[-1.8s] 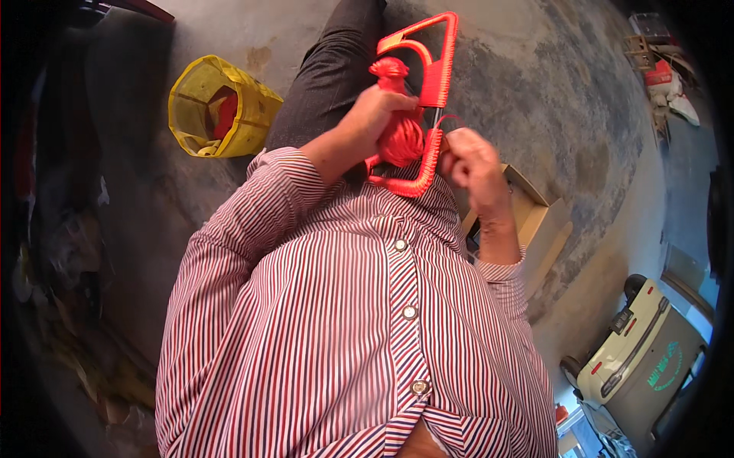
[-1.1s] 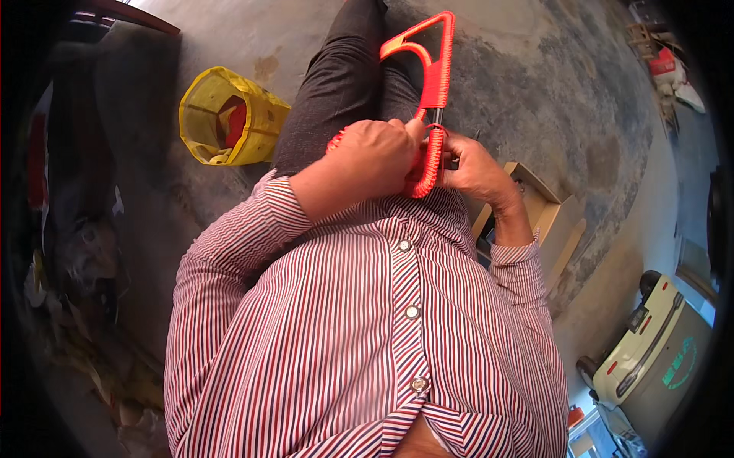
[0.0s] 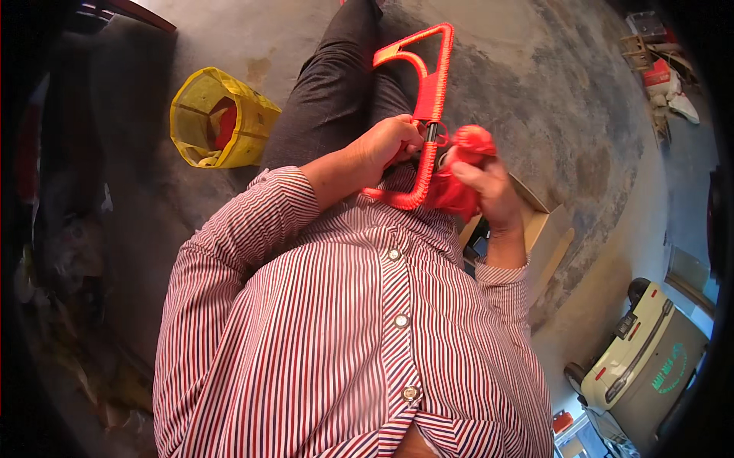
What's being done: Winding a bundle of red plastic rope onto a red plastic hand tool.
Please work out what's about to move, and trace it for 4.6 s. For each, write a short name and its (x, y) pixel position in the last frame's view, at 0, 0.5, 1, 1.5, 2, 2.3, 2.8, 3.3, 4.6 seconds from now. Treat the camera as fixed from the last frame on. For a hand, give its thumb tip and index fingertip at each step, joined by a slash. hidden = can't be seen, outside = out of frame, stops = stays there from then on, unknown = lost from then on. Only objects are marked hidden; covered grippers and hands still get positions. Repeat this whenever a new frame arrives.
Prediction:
red plastic rope bundle: (461, 174) (493, 198) (644, 221) (554, 165) (406, 154) (396, 128) (570, 118) (629, 245) (391, 182)
left hand: (418, 140)/(420, 136) (417, 137)/(415, 135) (436, 175)/(465, 138) (405, 90)/(394, 88) (386, 117)/(382, 121) (410, 117)/(397, 91) (402, 119)/(405, 109) (413, 125)/(417, 117) (370, 178)/(376, 160)
right hand: (479, 160)/(468, 145) (497, 184)/(489, 178) (673, 225)/(662, 188) (563, 181)/(566, 149) (418, 156)/(422, 135) (405, 152)/(424, 119) (611, 143)/(604, 110) (648, 239)/(643, 212) (415, 168)/(408, 158)

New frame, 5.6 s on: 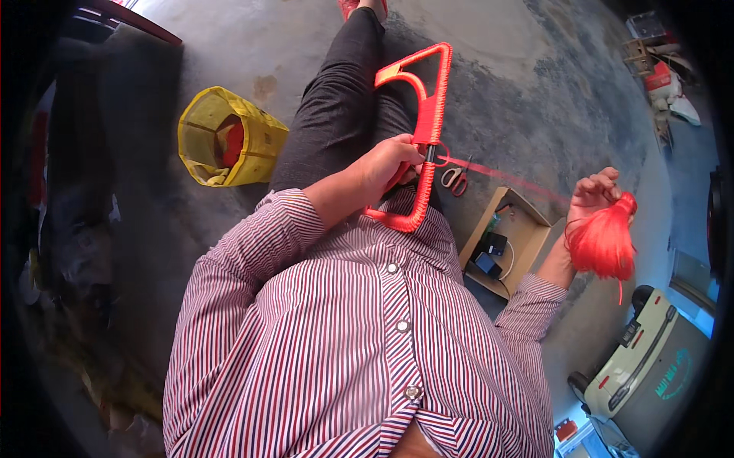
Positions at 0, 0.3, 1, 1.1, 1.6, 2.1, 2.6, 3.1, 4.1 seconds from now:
red plastic rope bundle: (604, 237) (463, 201) (613, 237) (659, 242) (482, 214) (405, 170) (489, 144) (544, 194) (489, 194)
left hand: (418, 162)/(429, 152) (421, 165)/(431, 156) (442, 195)/(469, 153) (453, 207)/(480, 181) (385, 125)/(383, 122) (390, 141)/(387, 140) (398, 100)/(399, 107) (416, 150)/(413, 119) (484, 218)/(489, 180)
right hand: (628, 219)/(617, 197) (470, 186)/(470, 170) (646, 246)/(636, 211) (691, 265)/(682, 226) (499, 221)/(494, 193) (438, 173)/(441, 153) (513, 169)/(511, 122) (554, 186)/(549, 167) (502, 203)/(489, 140)

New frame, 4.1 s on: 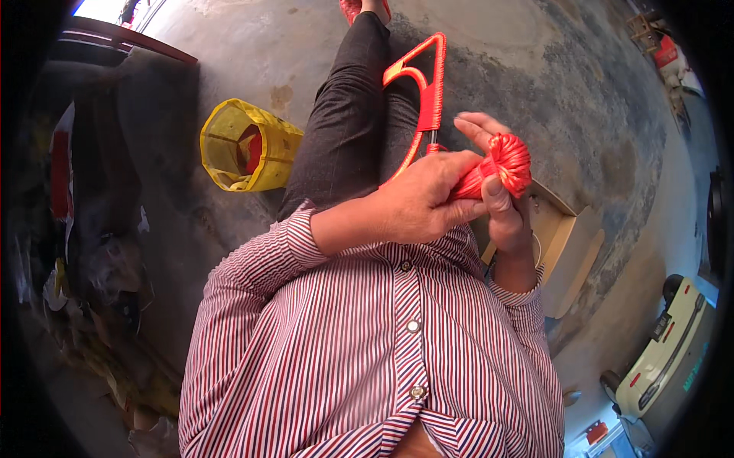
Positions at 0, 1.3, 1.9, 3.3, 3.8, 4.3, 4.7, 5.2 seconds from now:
red plastic frame tool: (428, 126) (431, 128) (437, 130) (431, 103) (431, 103) (430, 127) stops
red plastic rope bundle: (487, 172) (644, 220) (505, 177) (425, 159) (470, 150) (561, 163) (488, 166) (502, 169)
left hand: (484, 196)/(488, 159) (424, 144)/(433, 137) (429, 145)/(431, 140) (440, 162)/(444, 134) (387, 69)/(406, 71) (420, 142)/(430, 128) (426, 139)/(433, 132) (460, 169)/(453, 126)
right hand: (498, 177)/(483, 120) (667, 219)/(657, 183) (503, 160)/(487, 155) (417, 171)/(428, 125) (492, 167)/(484, 118) (576, 146)/(555, 120) (482, 152)/(476, 149) (517, 151)/(499, 119)

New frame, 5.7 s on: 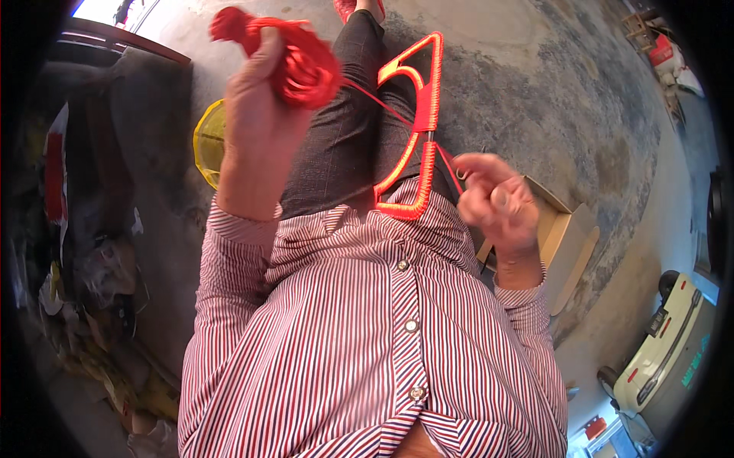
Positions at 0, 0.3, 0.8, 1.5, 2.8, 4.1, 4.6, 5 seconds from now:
red plastic rope bundle: (284, 57) (340, 110) (450, 159) (521, 177) (417, 175) (668, 196) (662, 267) (531, 188)
left hand: (271, 33)/(299, 26) (322, 118)/(335, 98) (411, 154)/(408, 123) (425, 144)/(434, 136) (413, 161)/(401, 175) (421, 138)/(432, 127) (421, 125)/(422, 133) (443, 164)/(436, 136)
right hand: (506, 191)/(460, 158) (485, 160)/(474, 149) (479, 162)/(480, 138) (526, 170)/(517, 147) (426, 186)/(425, 162) (676, 180)/(673, 186) (667, 255)/(668, 253) (549, 186)/(522, 172)

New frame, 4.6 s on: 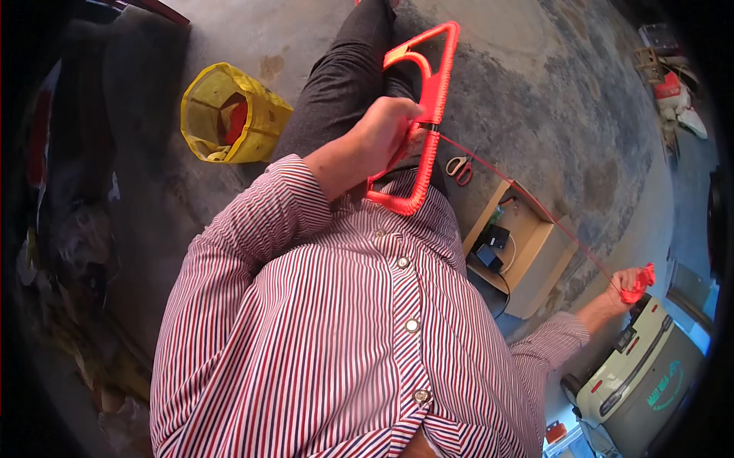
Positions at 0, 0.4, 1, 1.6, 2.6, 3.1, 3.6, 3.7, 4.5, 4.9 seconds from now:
red plastic frame tool: (430, 119) (441, 115) (441, 115) (430, 119) (438, 124) (447, 88) (427, 116) (415, 110) (427, 117) (433, 120)
red plastic rope bundle: (638, 286) (525, 194) (368, 147) (529, 129) (524, 226) (540, 256) (428, 175) (402, 144) (603, 154) (471, 172)
left hand: (426, 116)/(425, 125) (445, 159)/(441, 130) (355, 147)/(371, 131) (409, 127)/(421, 116) (431, 131)/(429, 132) (459, 118)/(461, 100) (406, 131)/(398, 133) (400, 121)/(398, 114) (400, 93)/(408, 86) (425, 127)/(420, 104)
right hand: (644, 276)/(645, 274) (543, 195)/(519, 177) (444, 145)/(434, 140) (570, 162)/(562, 121) (564, 195)/(543, 184) (575, 249)/(558, 210) (432, 159)/(429, 137) (463, 144)/(458, 126) (624, 193)/(624, 136) (481, 155)/(469, 140)

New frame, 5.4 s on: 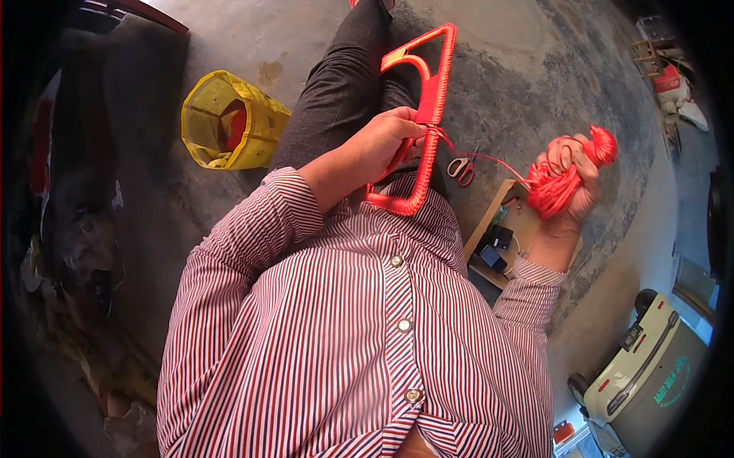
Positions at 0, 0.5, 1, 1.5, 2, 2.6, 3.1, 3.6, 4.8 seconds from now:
red plastic frame tool: (427, 120) (426, 120) (428, 122) (427, 119) (456, 79) (456, 79) (456, 79) (444, 116) (444, 114)
red plastic rope bundle: (567, 177) (473, 180) (544, 218) (493, 185) (485, 179) (508, 140) (382, 146) (370, 191) (557, 178)
left hand: (424, 128)/(431, 126) (424, 129)/(431, 124) (423, 128)/(419, 127) (412, 121)/(419, 133) (498, 179)/(494, 119) (512, 131)/(519, 93) (365, 157)/(390, 128) (381, 198)/(385, 172) (410, 137)/(426, 126)
right hand: (578, 153)/(575, 140) (476, 163)/(467, 152) (553, 203)/(555, 196) (505, 163)/(497, 155) (513, 152)/(479, 133) (529, 163)/(478, 125) (474, 146)/(461, 140) (412, 186)/(404, 161) (574, 182)/(563, 156)

